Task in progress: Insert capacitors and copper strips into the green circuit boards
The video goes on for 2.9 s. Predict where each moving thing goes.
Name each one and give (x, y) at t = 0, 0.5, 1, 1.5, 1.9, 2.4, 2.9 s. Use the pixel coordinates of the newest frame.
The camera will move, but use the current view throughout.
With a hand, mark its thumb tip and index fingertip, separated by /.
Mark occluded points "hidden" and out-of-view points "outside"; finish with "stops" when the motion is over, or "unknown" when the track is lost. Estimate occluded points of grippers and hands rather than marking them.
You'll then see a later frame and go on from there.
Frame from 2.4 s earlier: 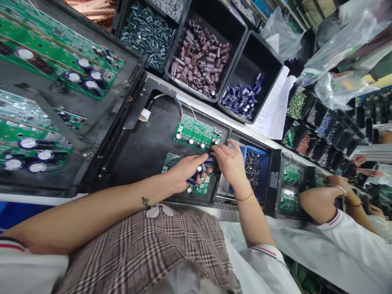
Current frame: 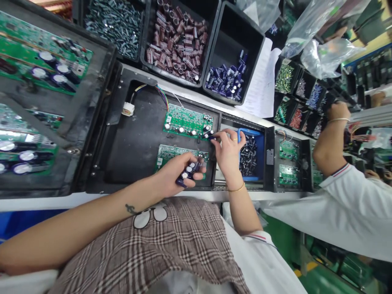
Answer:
handful of blue capacitors: (189, 171) (183, 167) (182, 164) (183, 173) (185, 203) (182, 202) (186, 209)
left hand: (199, 162)/(201, 160) (197, 153)/(193, 159) (192, 151)/(196, 150) (195, 157)/(194, 163) (202, 187)/(205, 192) (197, 187)/(197, 192) (199, 198)/(205, 200)
right hand: (215, 139)/(212, 137) (214, 138)/(213, 138) (213, 138)/(212, 140) (211, 141)/(207, 140) (208, 173)/(200, 169) (205, 177)/(194, 171) (204, 180)/(200, 175)

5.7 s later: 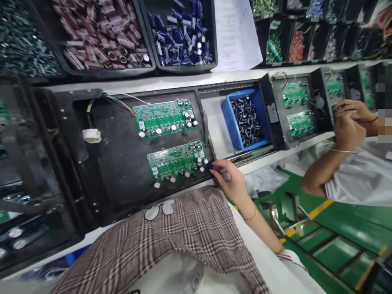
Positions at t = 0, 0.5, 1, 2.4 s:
blue capacitor: (209, 167) (208, 166) (205, 163) (188, 167)
right hand: (214, 171)/(212, 166) (213, 171)/(211, 168) (208, 171)/(202, 167) (191, 104)/(192, 108)

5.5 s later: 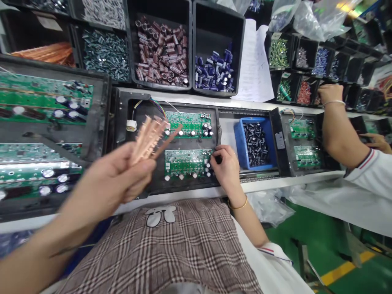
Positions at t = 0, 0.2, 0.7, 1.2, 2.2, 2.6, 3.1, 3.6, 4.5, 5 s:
bundle of copper strips: (147, 143) (174, 152) (151, 151) (149, 134) (143, 133) (150, 136) (146, 143) (150, 149) (140, 152) (141, 153)
copper strip: (168, 141) (190, 152) (191, 120) (179, 121) (177, 128) (182, 126) (188, 124) stops
copper strip: hidden hidden hidden (163, 142) (158, 140) (171, 144) (188, 161) (188, 163) (187, 168) (188, 167)
copper strip: hidden hidden hidden hidden hidden hidden (155, 139) (165, 159) hidden hidden
left hand: (154, 157)/(159, 148) (184, 165)/(181, 155) (164, 152)/(166, 152) (160, 141)/(159, 147) (153, 142)/(149, 147) (162, 146)/(162, 149) (154, 152)/(157, 156) (152, 161)/(155, 162) (146, 165)/(153, 157) (144, 166)/(151, 161)
right hand: (215, 156)/(212, 157) (215, 154)/(210, 153) (193, 121)/(185, 122) (183, 118)/(179, 124) (178, 127)/(176, 131) (174, 146)/(165, 132) (197, 163)/(188, 162) (196, 161)/(189, 162) (193, 172)/(186, 172) (195, 173)/(186, 173)

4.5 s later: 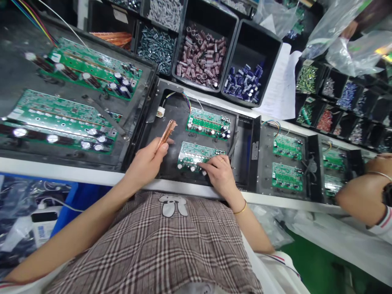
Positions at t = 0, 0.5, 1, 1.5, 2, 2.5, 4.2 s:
bundle of copper strips: (166, 135) (167, 135) (180, 146) (228, 151) (293, 160) (291, 183) (172, 136)
copper strip: (198, 163) (199, 162) (172, 156) (139, 148) (85, 135) stops
copper strip: hidden hidden hidden (236, 158) (300, 144) (282, 141) (203, 120)
left hand: (169, 146)/(174, 142) (168, 146)/(172, 146) (176, 155)/(179, 163) (232, 163)/(226, 167) (291, 165)/(280, 169) (283, 183)/(277, 186) (171, 147)/(172, 149)
right hand: (205, 166)/(198, 165) (207, 167)/(198, 166) (207, 171)/(201, 164) (245, 163)/(242, 165) (313, 148)/(301, 144) (291, 140)/(284, 139) (185, 145)/(183, 140)

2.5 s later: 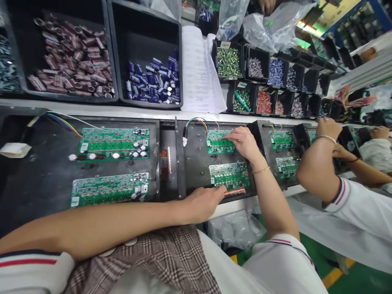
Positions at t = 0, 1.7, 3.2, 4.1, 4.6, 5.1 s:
bundle of copper strips: (233, 192) outside outside (14, 205) hidden hidden
copper strip: (223, 140) (100, 149) stops
copper strip: hidden (76, 189) (69, 200) (75, 198) (104, 205) (104, 205)
left hand: (222, 196)/(220, 198) outside/(6, 224) outside outside/(4, 219) outside outside
right hand: (228, 137)/(223, 138) outside/(1, 212) outside outside (66, 260)/(68, 242) (96, 229)/(76, 225)

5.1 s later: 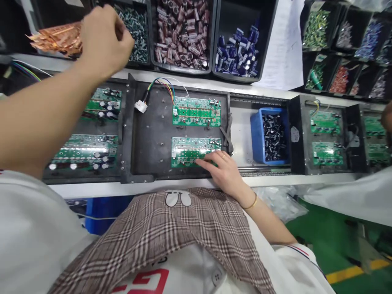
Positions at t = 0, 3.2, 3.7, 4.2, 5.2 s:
handful of blue capacitors: hidden hidden hidden (236, 54) (245, 19)
right hand: (210, 165)/(196, 161) (220, 105)/(219, 106) (222, 93)/(220, 80) (254, 127)/(250, 123) (224, 144)/(221, 143)

